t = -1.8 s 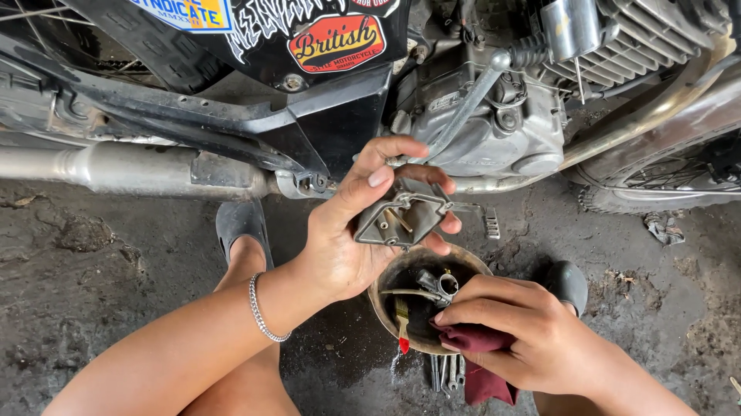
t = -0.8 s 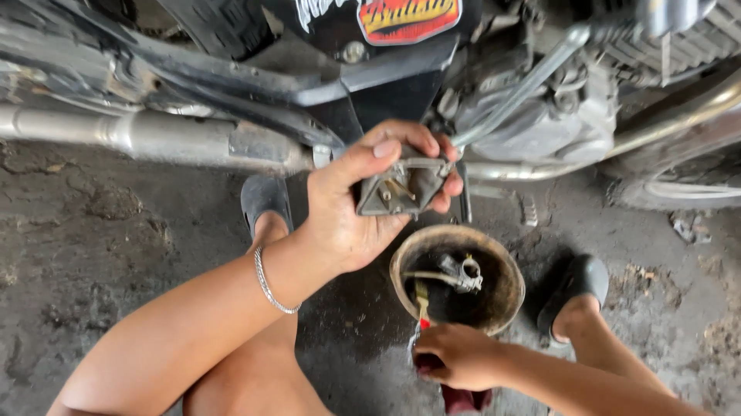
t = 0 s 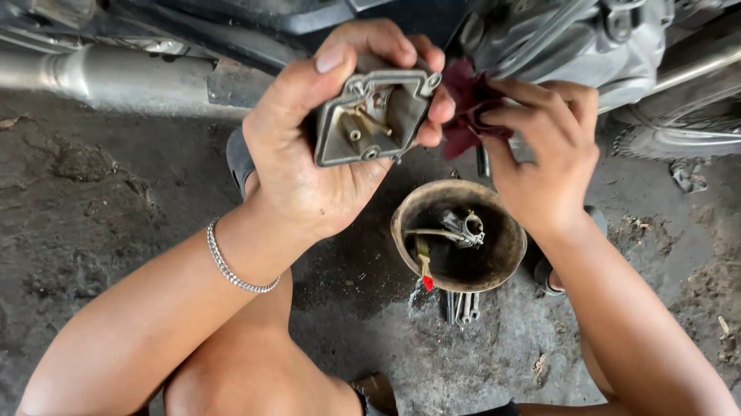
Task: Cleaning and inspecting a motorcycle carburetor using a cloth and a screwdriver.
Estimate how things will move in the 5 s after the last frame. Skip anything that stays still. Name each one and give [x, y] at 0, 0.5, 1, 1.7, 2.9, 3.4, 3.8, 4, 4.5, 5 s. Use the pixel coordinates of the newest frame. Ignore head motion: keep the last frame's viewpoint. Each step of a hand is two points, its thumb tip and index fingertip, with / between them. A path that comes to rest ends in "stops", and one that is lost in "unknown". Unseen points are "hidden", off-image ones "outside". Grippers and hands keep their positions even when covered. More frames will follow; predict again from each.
metal carburetor float bowl: [373, 118] [423, 151] [418, 155] [448, 171] [450, 139] [452, 146] [474, 170] [489, 177] [487, 182] [480, 176]
black-handled screwdriver: [450, 307] [450, 307] [450, 307] [450, 307] [582, 236] [528, 243] [535, 235] [524, 235] [504, 230] [492, 230]
left hand: [341, 64]/[404, 67] [416, 101]/[455, 119] [412, 106]/[447, 127] [450, 122]/[479, 149] [441, 76]/[490, 102] [452, 104]/[481, 123] [483, 129]/[508, 146] [500, 133]/[524, 157] [500, 149]/[514, 166] [484, 134]/[508, 151]
right hand: [493, 115]/[486, 120] [475, 153]/[477, 117] [472, 171]/[487, 126] [489, 317]/[487, 306] [614, 254]/[612, 232] [540, 238]/[555, 209] [542, 229]/[556, 204] [534, 234]/[544, 211] [517, 235]/[530, 218] [503, 245]/[518, 209]

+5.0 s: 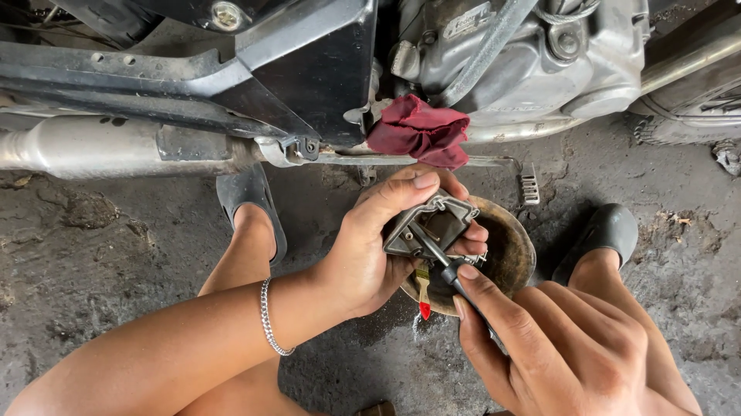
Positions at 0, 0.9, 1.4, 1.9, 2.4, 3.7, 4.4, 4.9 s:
metal carburetor float bowl: [430, 228] [414, 226] [427, 231] [405, 224] [411, 224] [381, 187] [441, 225] [439, 238]
black-handled screwdriver: [457, 280] [460, 285] [453, 280] [441, 271] [494, 288] [556, 300] [489, 283] [535, 322]
left hand: [428, 182]/[461, 196] [415, 188]/[446, 193] [427, 194]/[458, 201] [398, 182]/[436, 188] [409, 189]/[442, 189] [372, 142]/[405, 152] [443, 192]/[471, 199] [472, 243]/[486, 232]
right hand: [460, 306]/[471, 268] [463, 312]/[473, 279] [459, 310]/[458, 283] [449, 298]/[458, 265] [495, 306]/[510, 276] [555, 325]/[562, 276] [495, 308]/[501, 272] [537, 335]/[533, 298]

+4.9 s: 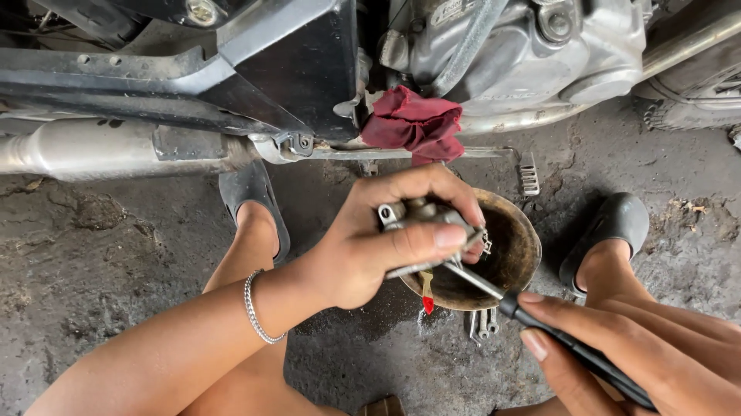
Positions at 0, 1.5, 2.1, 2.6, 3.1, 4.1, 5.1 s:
metal carburetor float bowl: [428, 233] [447, 244] [443, 235] [437, 237] [437, 246] [426, 227] [448, 247]
black-handled screwdriver: [533, 318] [509, 312] [495, 281] [514, 291] [497, 288] [503, 302] [488, 289]
left hand: [461, 238]/[478, 226] [494, 243]/[485, 252] [480, 216]/[477, 232] [480, 225]/[475, 236] [467, 259]/[486, 241] [428, 175]/[468, 197] [453, 195]/[482, 216]
right hand: [535, 330]/[530, 293] [495, 321]/[495, 287] [503, 300]/[498, 283] [503, 303]/[500, 266] [500, 309]/[503, 285] [499, 319]/[508, 280] [485, 301]/[494, 275]

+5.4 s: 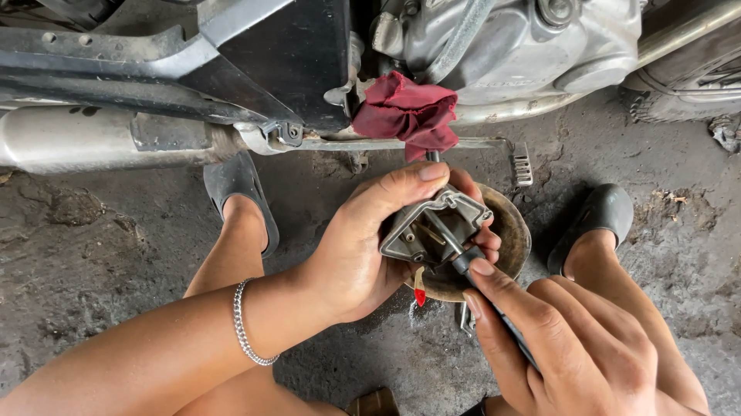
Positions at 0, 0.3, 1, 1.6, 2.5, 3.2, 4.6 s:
metal carburetor float bowl: [434, 229] [430, 225] [429, 219] [446, 242] [341, 210] [305, 170] [351, 170]
black-handled screwdriver: [477, 275] [476, 270] [513, 287] [513, 291] [494, 333] [484, 310] [547, 209]
left hand: [433, 173]/[473, 199] [425, 165]/[472, 192] [434, 168]/[470, 192] [470, 208]/[485, 225] [387, 220]/[371, 186] [285, 113]/[344, 134] [337, 118]/[375, 117]
right hand: [475, 288]/[487, 264] [476, 290]/[482, 258] [514, 298]/[526, 263] [496, 301]/[502, 268] [488, 353]/[484, 318] [490, 332]/[477, 290] [558, 245]/[541, 246]

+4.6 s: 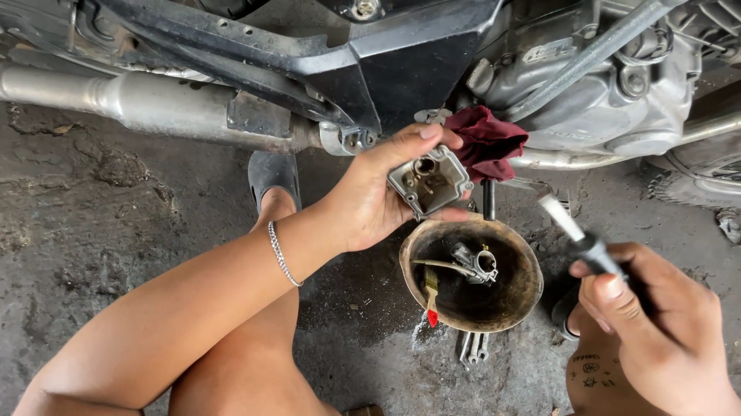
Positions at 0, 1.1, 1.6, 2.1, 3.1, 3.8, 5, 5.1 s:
metal carburetor float bowl: [430, 181] [509, 225] [511, 224] [516, 234] [557, 254] [558, 248] [550, 288] [537, 292]
black-handled screwdriver: [591, 248] [644, 224] [579, 250] [613, 275] [728, 294] [682, 268] [641, 308] [603, 309]
left hand: [434, 136]/[458, 142] [501, 180]/[522, 183] [499, 170]/[525, 188] [489, 166]/[534, 226] [486, 177]/[512, 212] [489, 186]/[476, 221] [340, 211]/[335, 222] [344, 211]/[339, 220]
right hand: [601, 279]/[578, 281] [549, 256]/[582, 260] [487, 255]/[550, 252] [490, 273]/[570, 272] [542, 318]/[618, 287] [535, 293]/[629, 282] [540, 341]/[596, 312] [529, 341]/[580, 318]

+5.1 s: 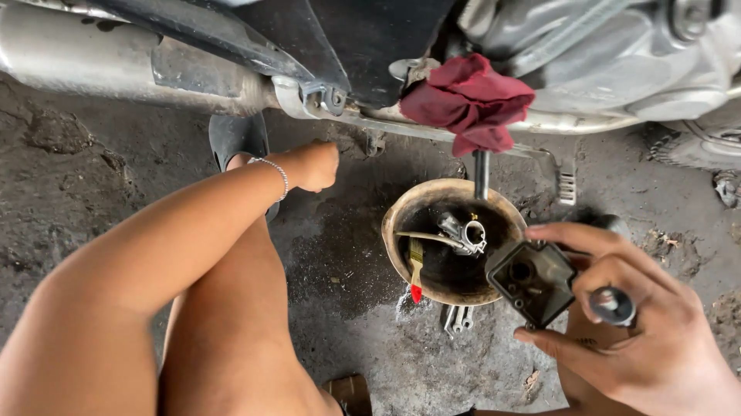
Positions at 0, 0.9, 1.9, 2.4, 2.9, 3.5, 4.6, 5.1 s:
metal carburetor float bowl: [534, 281] [535, 299] [534, 306] [532, 313] [532, 313] [528, 318] [519, 241] [506, 233]
black-handled screwdriver: [610, 304] [545, 306] [533, 311] [532, 319] [527, 319] [524, 325] [592, 272] [615, 302]
left hand: [321, 176]/[315, 187] [384, 176]/[390, 192] [325, 176]/[334, 183] [327, 183]/[335, 186] [329, 182]/[332, 191] [325, 187]/[333, 194] [506, 185]/[506, 224] [519, 205]/[514, 215]
right hand: [521, 335]/[583, 314] [540, 338]/[552, 309] [539, 349]/[537, 307] [541, 359]/[542, 307] [539, 359]/[532, 307] [536, 365]/[540, 320] [488, 293]/[558, 275] [516, 330]/[567, 295]

